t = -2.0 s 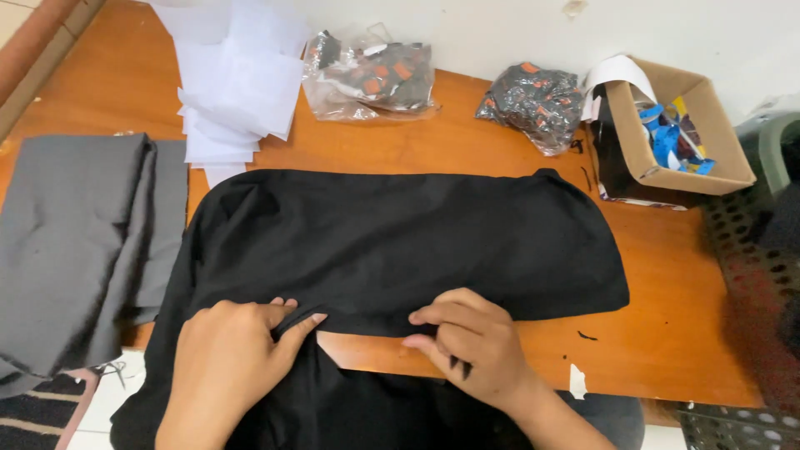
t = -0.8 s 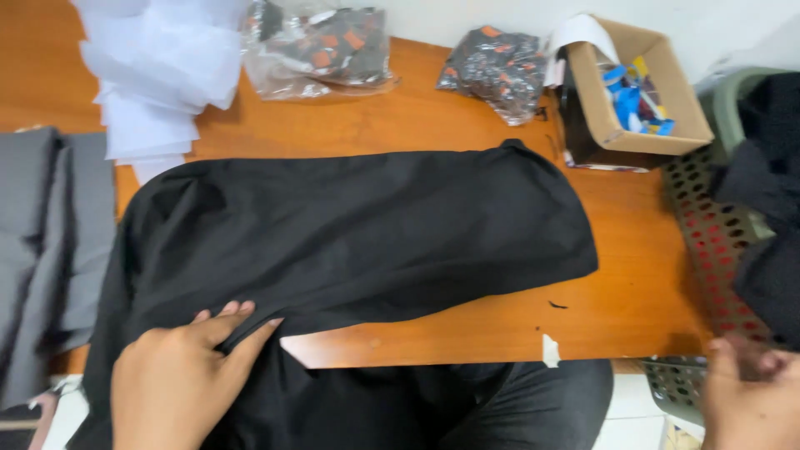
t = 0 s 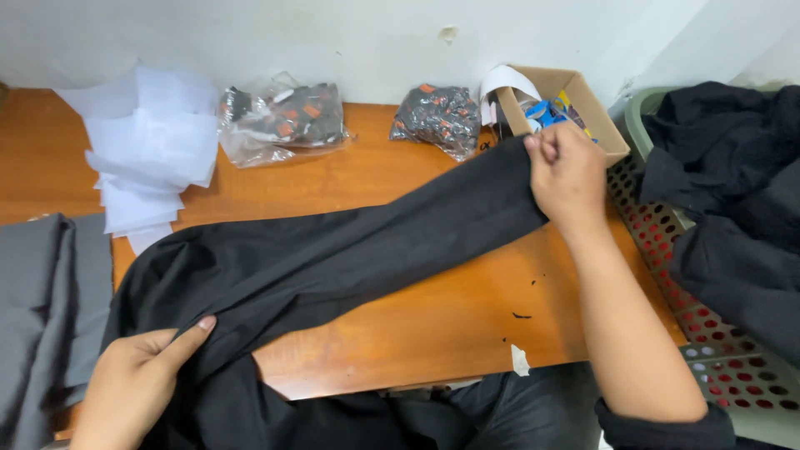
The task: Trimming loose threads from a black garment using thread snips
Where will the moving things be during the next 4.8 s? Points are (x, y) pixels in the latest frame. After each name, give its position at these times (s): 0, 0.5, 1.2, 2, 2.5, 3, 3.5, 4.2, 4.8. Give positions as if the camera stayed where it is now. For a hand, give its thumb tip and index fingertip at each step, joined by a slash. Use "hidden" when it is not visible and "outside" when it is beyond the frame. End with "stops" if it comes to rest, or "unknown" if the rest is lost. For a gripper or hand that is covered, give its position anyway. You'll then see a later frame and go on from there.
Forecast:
black thread snips: hidden (414, 247) (402, 260) (505, 201) (525, 209) (550, 187) (552, 188) (581, 187) (592, 184)
left hand: (209, 321)/(147, 368) (200, 313)/(145, 361) (203, 314)/(147, 362) (203, 315)/(148, 359) (201, 314)/(159, 363) (186, 307)/(142, 362) (193, 307)/(152, 367) stops
right hand: (540, 140)/(558, 163) (383, 245)/(422, 249) (382, 261)/(395, 261) (485, 220)/(504, 217) (495, 222)/(529, 212) (528, 189)/(546, 191) (512, 212)/(547, 190) (530, 181)/(569, 198) (560, 171)/(581, 194)

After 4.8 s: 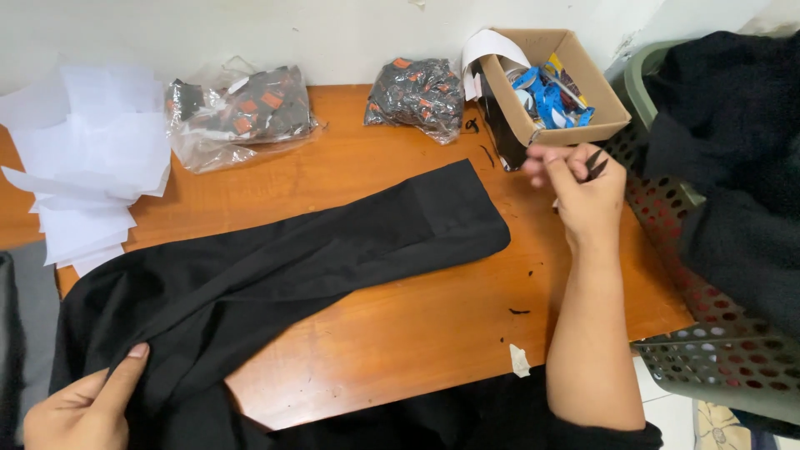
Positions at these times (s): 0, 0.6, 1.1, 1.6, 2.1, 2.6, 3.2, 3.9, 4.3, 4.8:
black trousers: (228, 306) (276, 335) (309, 378) (280, 431) (258, 435) (253, 428) (263, 424) (302, 396) stops
black thread snips: (590, 169) (623, 132) (505, 247) (331, 416) (336, 428) (352, 439) (364, 408) (450, 293) (442, 390) outside
left hand: (151, 350)/(105, 426) outside (192, 436)/outside outside (235, 438)/outside outside outside outside outside outside
right hand: (553, 155)/(578, 181) (584, 111)/(607, 139) (557, 63)/(553, 70) outside/(327, 422) (269, 434)/(324, 433) outside/(337, 445) (308, 396)/(353, 417) (413, 258)/(444, 309) (386, 386)/(435, 383) outside

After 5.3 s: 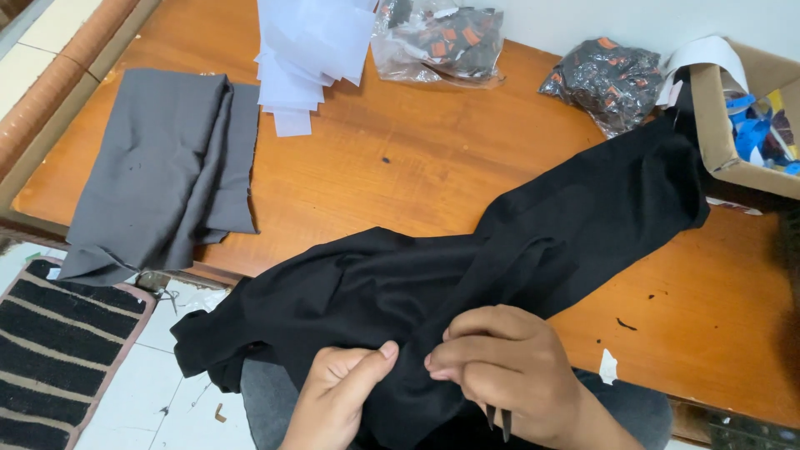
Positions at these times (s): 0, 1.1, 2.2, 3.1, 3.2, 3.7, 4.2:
black trousers: (431, 294) (429, 291) (433, 287) (432, 283) (432, 281) (424, 266) (427, 278)
black thread snips: (498, 418) (508, 449) (475, 396) (463, 380) (534, 393) (488, 386) (535, 388)
left hand: (395, 347)/(342, 389) (411, 346)/(368, 396) (429, 373)/(436, 376) (442, 414)/(444, 414) (419, 378)/(423, 379) (352, 305)/(356, 303) (331, 308)/(340, 316)
right hand: (438, 360)/(464, 383) (457, 386)/(502, 438) (464, 399)/(477, 377) (461, 379)/(471, 371) (512, 393)/(511, 358) (424, 382)/(480, 389) (497, 352)/(527, 393)

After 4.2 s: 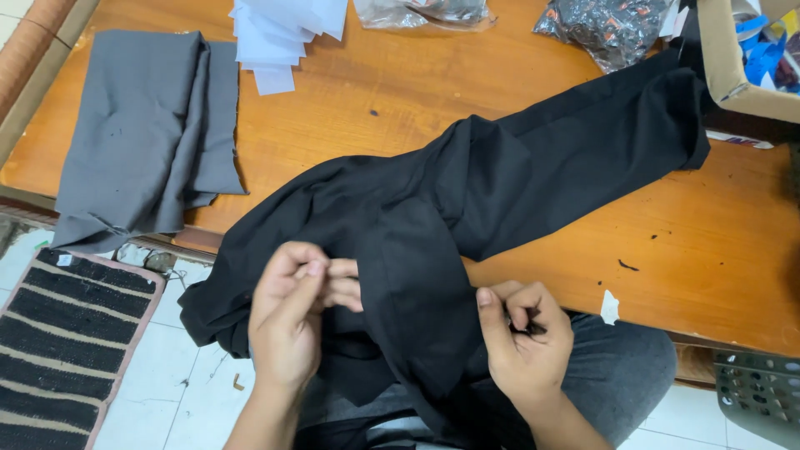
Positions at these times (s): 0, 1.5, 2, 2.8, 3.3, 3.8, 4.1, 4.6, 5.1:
black trousers: (412, 225) (253, 292) (226, 164) (320, 150) (334, 141) (370, 154) (399, 163) (401, 186) (381, 186)
left hand: (316, 261)/(327, 268) (37, 273)/(21, 257) unknown
right hand: (486, 295)/(518, 332) (645, 198)/(679, 215) (681, 98)/(679, 109) outside outside (460, 124)/(523, 83) (476, 91)/(506, 104) (461, 140)/(505, 132) (507, 128)/(538, 136)

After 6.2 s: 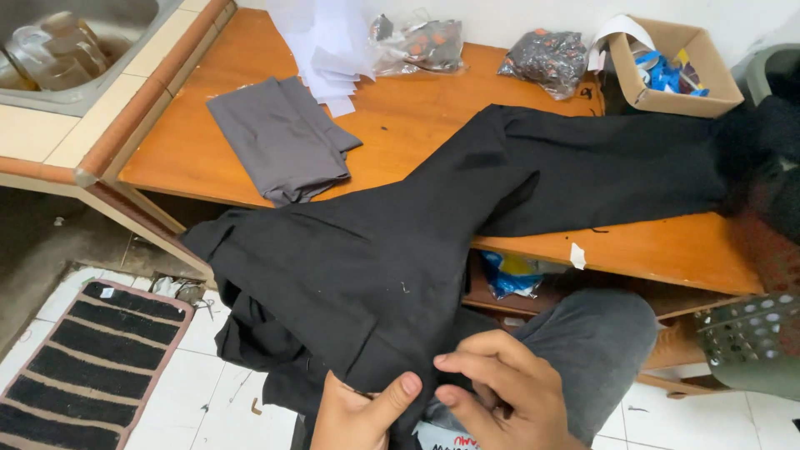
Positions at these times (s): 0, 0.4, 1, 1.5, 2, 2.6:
black trousers: (419, 231) (428, 231) (429, 227) (433, 227) (434, 225) (425, 226)
black thread snips: (498, 408) (491, 381) (517, 365) (490, 366) (509, 387) (683, 364)
left hand: (417, 374)/(406, 323) (435, 373)/(431, 358) (419, 360)/(419, 331) (433, 363)/(429, 382) (420, 356)/(428, 350) (404, 344)/(406, 301)
right hand: (443, 384)/(438, 363) (455, 364)/(453, 377) (470, 355)/(465, 350) (466, 346)/(464, 365) (448, 363)/(449, 356) (678, 345)/(669, 352)

